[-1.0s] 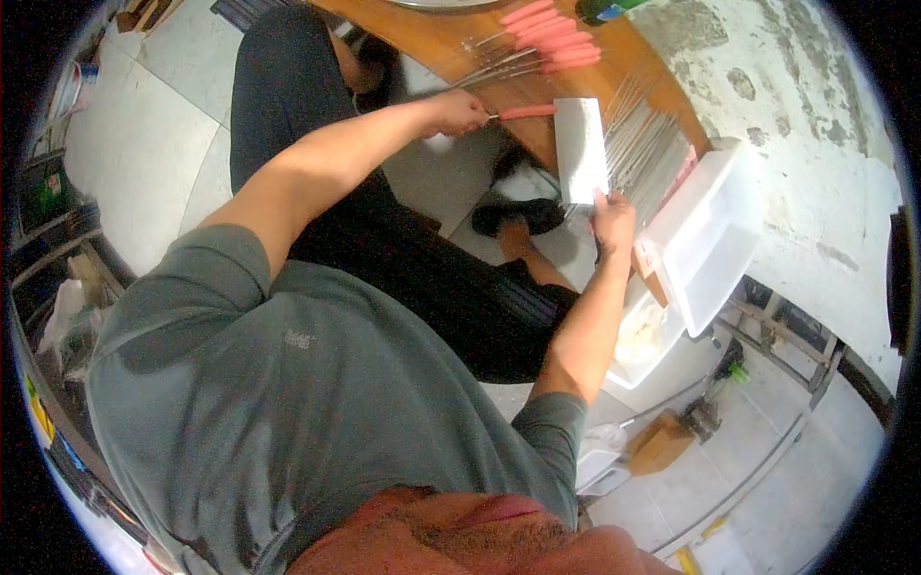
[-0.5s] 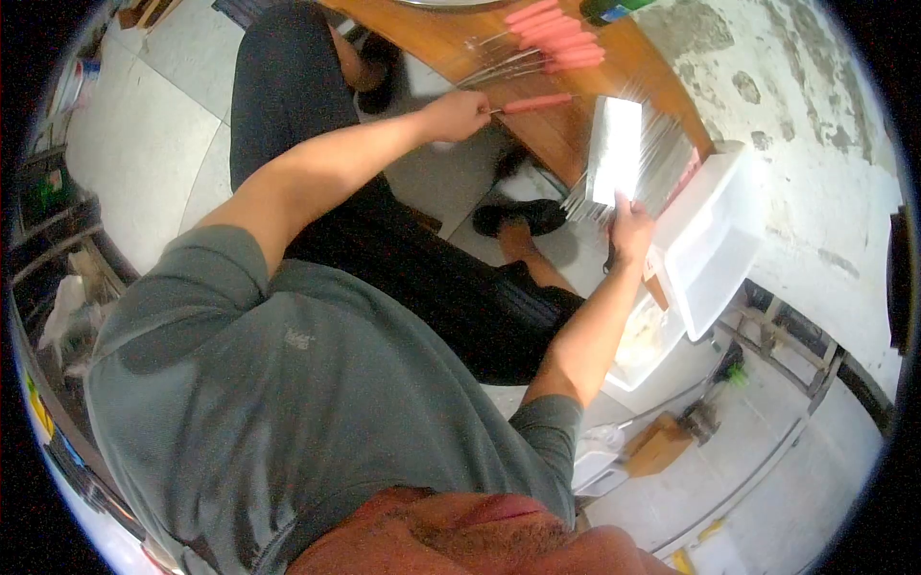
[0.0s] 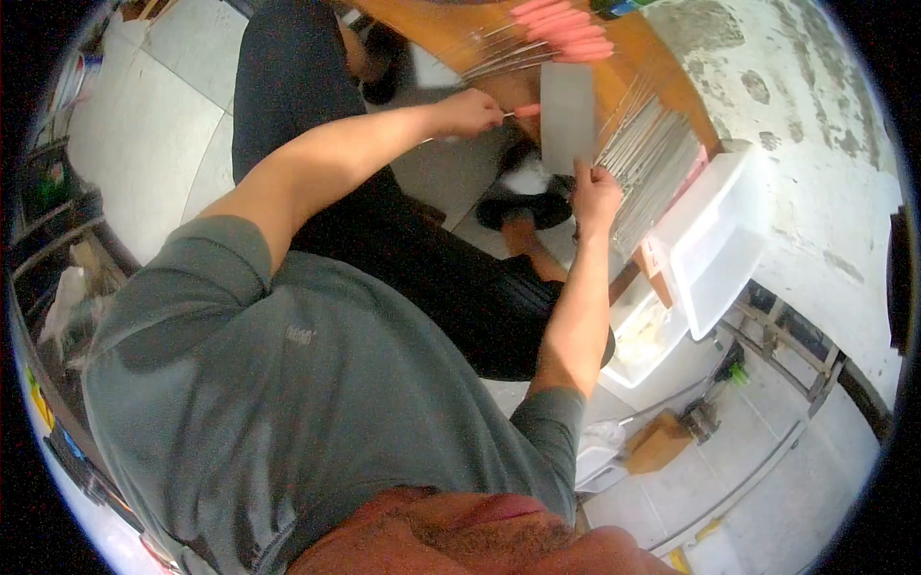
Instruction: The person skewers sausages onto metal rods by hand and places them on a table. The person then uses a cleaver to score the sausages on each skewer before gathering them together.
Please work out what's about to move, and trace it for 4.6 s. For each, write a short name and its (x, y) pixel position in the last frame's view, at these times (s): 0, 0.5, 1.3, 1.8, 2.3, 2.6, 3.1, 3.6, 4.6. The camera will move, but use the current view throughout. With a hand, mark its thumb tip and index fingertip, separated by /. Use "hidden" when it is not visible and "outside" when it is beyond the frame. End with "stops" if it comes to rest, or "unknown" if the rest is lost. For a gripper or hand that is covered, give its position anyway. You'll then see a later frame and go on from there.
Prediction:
metal cleaver: (568, 124) (560, 132) (588, 131) (595, 138) (632, 141) (602, 122) (596, 109) stops
single sausage on a metal skewer: (530, 111) (526, 109) (534, 107) (538, 105) (566, 96) (541, 3) hidden hidden hidden
bunch of skewered sausages: (560, 33) (560, 33) (560, 33) (560, 33) (560, 33) (560, 33) (560, 31) (559, 32) (590, 39)
left hand: (500, 119)/(492, 126) (505, 117)/(497, 125) (502, 115)/(492, 124) (499, 112)/(489, 120) (521, 103)/(512, 102) (526, 36)/(516, 29) (508, 50)/(497, 31) (509, 60)/(501, 56) (557, 116)/(551, 125)
right hand: (578, 161)/(582, 175) (579, 168)/(582, 187) (596, 168)/(600, 184) (604, 172)/(610, 189) (627, 172)/(616, 187) (594, 154)/(588, 161) (570, 140)/(583, 137) (560, 134)/(579, 133) (555, 158)/(529, 136)

